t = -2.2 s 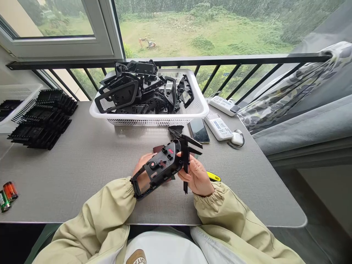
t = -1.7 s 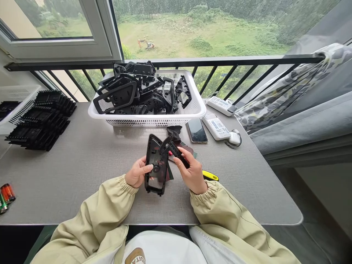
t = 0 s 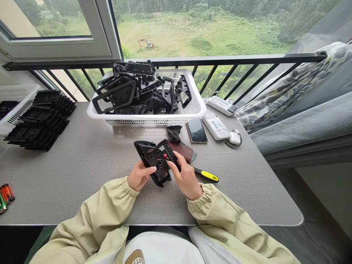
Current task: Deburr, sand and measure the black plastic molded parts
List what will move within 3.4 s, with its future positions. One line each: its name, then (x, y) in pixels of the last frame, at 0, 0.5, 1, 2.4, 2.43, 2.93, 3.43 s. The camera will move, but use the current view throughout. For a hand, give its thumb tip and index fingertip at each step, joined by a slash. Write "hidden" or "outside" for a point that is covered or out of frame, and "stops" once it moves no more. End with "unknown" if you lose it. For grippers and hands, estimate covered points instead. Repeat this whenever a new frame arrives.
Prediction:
black plastic molded part: (153, 162) (155, 163) (153, 170) (155, 174) (155, 173) (159, 165) (339, 235)
black caliper: (172, 156) (172, 157) (181, 143) (185, 146) stops
small red deburring tool: (166, 155) (166, 155) (166, 155) (166, 166) (169, 165) (179, 163) (188, 161)
left hand: (157, 168)/(157, 158) (158, 169)/(158, 160) (150, 160)/(154, 156) (158, 162)/(156, 157) (158, 161)/(156, 156) (168, 163)/(168, 151) (315, 252)/outside
right hand: (170, 161)/(170, 151) (170, 161)/(168, 152) (179, 154)/(176, 144) (168, 162)/(165, 161) (170, 160)/(167, 159) (172, 153)/(166, 146) (331, 240)/(330, 217)

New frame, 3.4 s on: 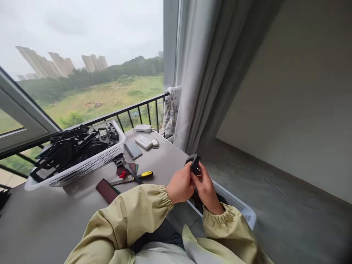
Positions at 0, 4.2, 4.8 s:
left hand: (193, 181)/(198, 164) (23, 239)/(28, 234) (90, 171)/(92, 168)

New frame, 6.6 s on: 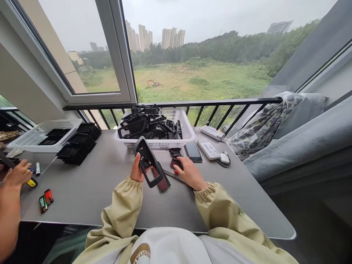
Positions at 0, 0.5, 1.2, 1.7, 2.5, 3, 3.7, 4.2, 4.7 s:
black caliper: (177, 159) (181, 161) (167, 176) (168, 178) (167, 176) (167, 177) (167, 179) (167, 178) (165, 190)
black plastic molded part: (149, 161) (150, 170) (157, 178) (156, 177) (155, 176) (154, 176) (156, 175) (156, 174) (151, 169)
left hand: (140, 151)/(149, 151) (144, 157)/(155, 160) (150, 166)/(160, 169) (149, 165)/(157, 166) (149, 163)/(159, 164) (148, 163)/(157, 166) (149, 163)/(158, 164) (149, 163)/(158, 165) (140, 159)/(150, 159)
right hand: (174, 166)/(173, 161) (188, 172)/(186, 167) (169, 175)/(172, 180) (173, 178)/(172, 178) (173, 178)/(171, 178) (173, 179)/(169, 173) (174, 181)/(170, 173) (173, 182)/(170, 173) (168, 193)/(167, 184)

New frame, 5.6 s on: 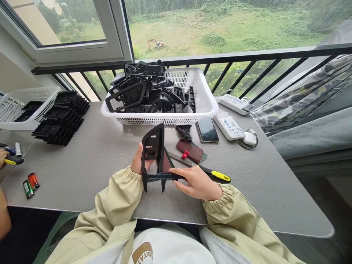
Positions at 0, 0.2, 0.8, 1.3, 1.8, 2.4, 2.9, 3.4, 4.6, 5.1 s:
black caliper: (168, 177) (168, 176) (180, 157) (181, 159) (181, 159) (184, 158) (183, 155) (180, 157) (172, 166) (186, 153)
black plastic molded part: (153, 153) (153, 153) (155, 159) (152, 160) (153, 161) (153, 161) (148, 147) (148, 148) (151, 148) (156, 157)
left hand: (141, 140)/(153, 143) (141, 139)/(154, 143) (148, 142)/(161, 143) (149, 143)/(161, 144) (151, 144)/(161, 146) (151, 143)/(162, 146) (140, 140)/(137, 136) (140, 140)/(139, 137) (141, 146)/(146, 139) (136, 142)/(153, 144)
right hand: (175, 181)/(168, 172) (175, 181)/(168, 172) (179, 163)/(178, 151) (179, 164)/(178, 152) (180, 164)/(178, 153) (181, 161)/(182, 153) (184, 160)/(183, 151) (180, 163)/(179, 151) (172, 172)/(167, 157) (183, 157)/(181, 145)

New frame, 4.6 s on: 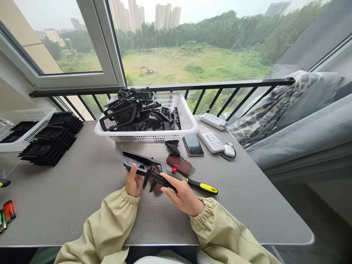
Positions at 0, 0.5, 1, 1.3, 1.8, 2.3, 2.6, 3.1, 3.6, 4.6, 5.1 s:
black caliper: (162, 181) (175, 168) (172, 169) (171, 170) (170, 170) (172, 169) (171, 169) (171, 170) (170, 171) (164, 194) (164, 194)
black plastic molded part: (142, 164) (148, 173) (143, 169) (143, 169) (145, 169) (146, 170) (140, 163) (137, 162) (139, 163) (159, 155) (151, 169)
left hand: (133, 163)/(138, 155) (128, 159)/(144, 160) (139, 161)/(149, 159) (138, 159)/(148, 158) (142, 160)/(149, 159) (141, 160)/(152, 161) (140, 161)/(137, 155) (139, 162)/(131, 155) (139, 161)/(134, 155) (143, 143)/(148, 156) (151, 140)/(145, 135)
right hand: (162, 187)/(157, 172) (172, 172)/(170, 160) (171, 171)/(169, 159) (170, 173)/(168, 161) (170, 175)/(168, 162) (171, 172)/(171, 163) (171, 172)/(171, 164) (170, 175)/(168, 162) (169, 176)/(168, 164) (164, 155)/(161, 152) (158, 145)/(155, 148)

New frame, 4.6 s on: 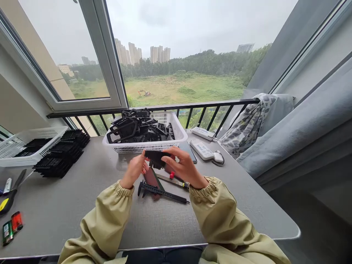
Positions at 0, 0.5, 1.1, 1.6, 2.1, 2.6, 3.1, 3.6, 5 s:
black plastic molded part: (157, 158) (152, 171) (139, 159) (137, 160) (145, 167) (151, 170) (152, 174) (152, 174) (161, 164)
metal file with yellow and black handle: (178, 183) (178, 183) (178, 183) (176, 161) (174, 143) (186, 159) (191, 162) (192, 162) hidden
left hand: (144, 150)/(149, 161) (151, 146)/(146, 143) (126, 141)/(122, 140) (125, 141)/(121, 140) (137, 138)/(138, 143) (150, 143)/(151, 148) (150, 142)/(150, 148) (151, 142)/(151, 149) (158, 151)/(158, 150)
right hand: (161, 155)/(159, 155) (156, 151)/(154, 154) (160, 162)/(157, 163) (165, 177)/(161, 175) (166, 143)/(160, 136) (160, 154)/(158, 152) (160, 157)/(157, 155) (161, 156)/(158, 155) (168, 146)/(162, 147)

